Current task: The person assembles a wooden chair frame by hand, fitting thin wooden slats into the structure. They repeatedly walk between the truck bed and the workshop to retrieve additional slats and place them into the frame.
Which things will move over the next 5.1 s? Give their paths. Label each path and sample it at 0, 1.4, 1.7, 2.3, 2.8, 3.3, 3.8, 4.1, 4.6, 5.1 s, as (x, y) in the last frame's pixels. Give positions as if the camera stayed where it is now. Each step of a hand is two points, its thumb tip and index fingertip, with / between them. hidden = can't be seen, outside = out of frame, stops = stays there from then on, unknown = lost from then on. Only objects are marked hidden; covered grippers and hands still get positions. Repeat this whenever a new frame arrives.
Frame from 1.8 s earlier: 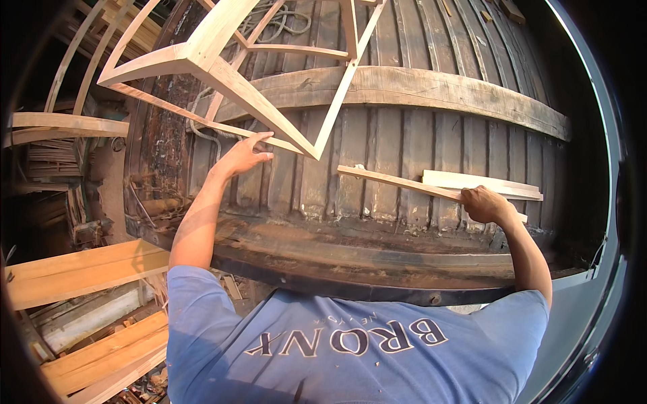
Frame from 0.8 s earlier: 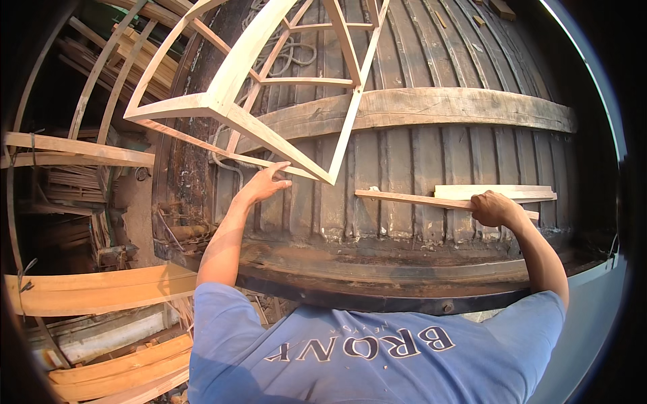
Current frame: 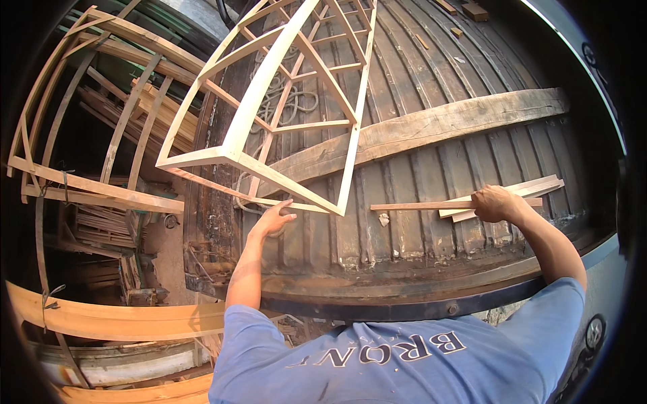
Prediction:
long wooden box frame: (289, 93) (280, 85) (276, 86) (275, 86) (278, 76) (264, 98) (247, 123) (251, 122) (313, 102) (310, 96)
thin wooden slat: (458, 204) (444, 215) (445, 213) (447, 217) (442, 218) (440, 215) (437, 204) (456, 185) (520, 137) (525, 118)
left hand: (294, 217)/(289, 201) (337, 215)/(332, 207) (333, 211)/(327, 201) (291, 161)/(291, 184) (296, 169)/(270, 158) (296, 168)/(280, 160) (302, 159)/(279, 148) (356, 155)/(318, 120) (323, 182)/(324, 165) (336, 184)/(347, 179)
right hand: (484, 210)/(484, 210) (478, 223)/(474, 216) (475, 225)/(475, 214) (477, 228)/(472, 219) (478, 229)/(473, 223) (474, 233)/(474, 220) (479, 214)/(475, 203) (482, 189)/(476, 176) (557, 156)/(557, 154) (552, 165)/(553, 164)

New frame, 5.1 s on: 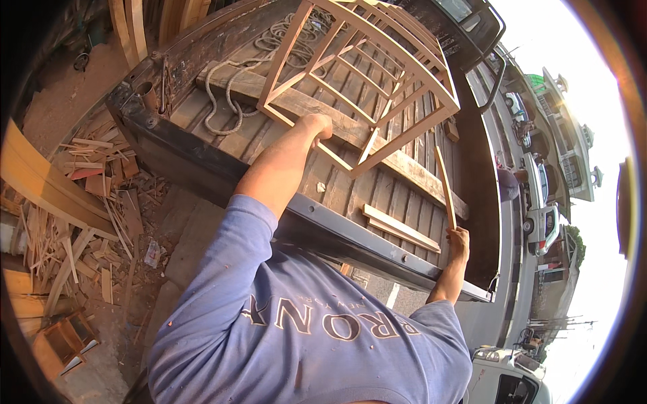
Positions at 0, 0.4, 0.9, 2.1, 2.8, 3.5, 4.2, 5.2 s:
long wooden box frame: (369, 76) (362, 69) (364, 64) (413, 87) (426, 89) (421, 94) stops
thin wooden slat: (448, 197) (430, 194) (429, 185) (448, 178) (422, 194) (419, 206) (418, 215) (413, 218)
left hand: (319, 136)/(322, 141) (309, 149)/(304, 147) (329, 141)/(334, 135) (390, 147)/(382, 143) (399, 125)/(390, 131) (397, 126)/(391, 125) stops
right hand: (449, 230)/(449, 231) (439, 221)/(441, 225) (438, 212)/(442, 217) (442, 196)/(441, 197) (434, 218)/(436, 217) (428, 223)/(430, 222) (424, 230)/(428, 225) (421, 232)/(423, 227)

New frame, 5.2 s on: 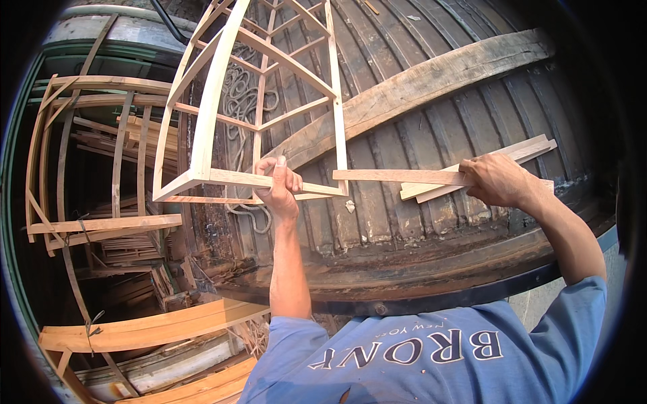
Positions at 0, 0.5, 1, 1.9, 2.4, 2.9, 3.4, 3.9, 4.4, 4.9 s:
right hand: (473, 188)/(474, 174) (487, 186)/(483, 183) (488, 188)/(482, 182) stops

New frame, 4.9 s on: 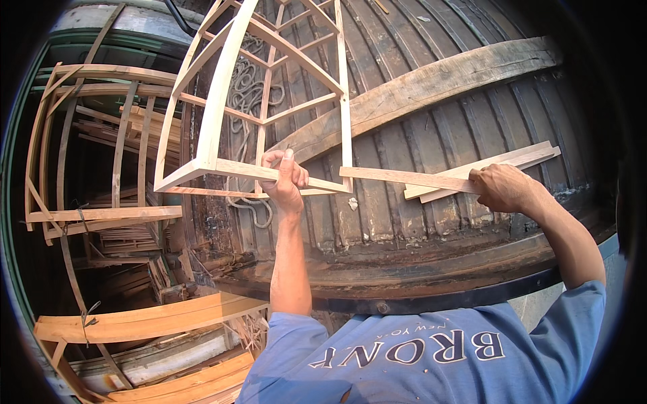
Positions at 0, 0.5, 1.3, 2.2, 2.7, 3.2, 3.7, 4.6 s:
long wooden box frame: (260, 88) (259, 88) (258, 88) (257, 88) (255, 90) (294, 76) (309, 75) (324, 82)
thin wooden slat: (450, 183) (450, 183) (451, 183) (450, 183) (450, 174) (482, 33) (498, 168) (326, 186)
left hand: (288, 153)/(285, 157) (288, 153)/(285, 157) (287, 153)/(286, 157) (287, 153)/(286, 157) (287, 152)/(285, 155) (427, 101)/(400, 83) (352, 206)/(350, 183) (311, 147)/(312, 145)
right hand: (490, 194)/(487, 186) (491, 193)/(486, 186) (490, 194)/(487, 186) (491, 194)/(488, 186) (483, 182)/(482, 177) (547, 98)/(547, 81) (480, 381)/(501, 329) (317, 200)/(327, 202)

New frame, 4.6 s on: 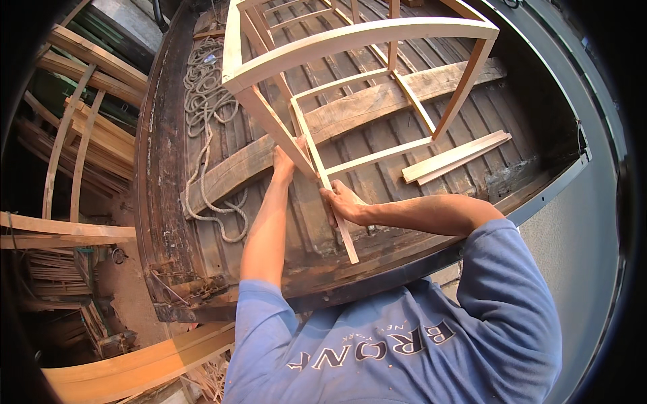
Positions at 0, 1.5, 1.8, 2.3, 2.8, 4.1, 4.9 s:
thin wooden slat: (323, 179) (308, 184) stops
thin wooden slat: (456, 151) (456, 151) (456, 151) (456, 151) (456, 151) (453, 154) (489, 95)
right hand: (322, 189)/(328, 194) (307, 200)/(314, 202) (309, 200)/(315, 202) (308, 197)/(313, 196) (306, 199)/(309, 199) (463, 152)/(462, 149) (501, 105)/(498, 95)

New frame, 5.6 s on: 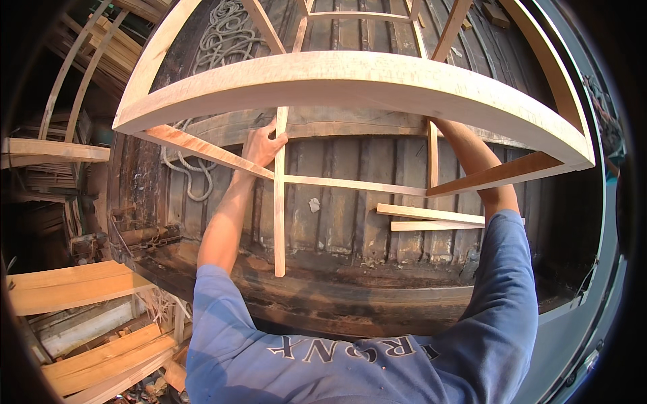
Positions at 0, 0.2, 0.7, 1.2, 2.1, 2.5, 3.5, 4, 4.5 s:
left hand: (284, 134)/(280, 120) (283, 135)/(279, 119) (284, 133)/(277, 120) (289, 130)/(285, 125) (290, 124)/(286, 123) (291, 125)/(286, 124) (291, 125)/(284, 129) (293, 118)/(272, 103) (175, 154)/(168, 143)
right hand: (396, 94)/(397, 82) (392, 89)/(393, 76) (390, 85)/(392, 71) (504, 168)/(509, 152) (517, 199)/(524, 189) (510, 199)/(517, 189) (513, 200)/(518, 190) (512, 199)/(516, 189) (523, 120)/(522, 107)

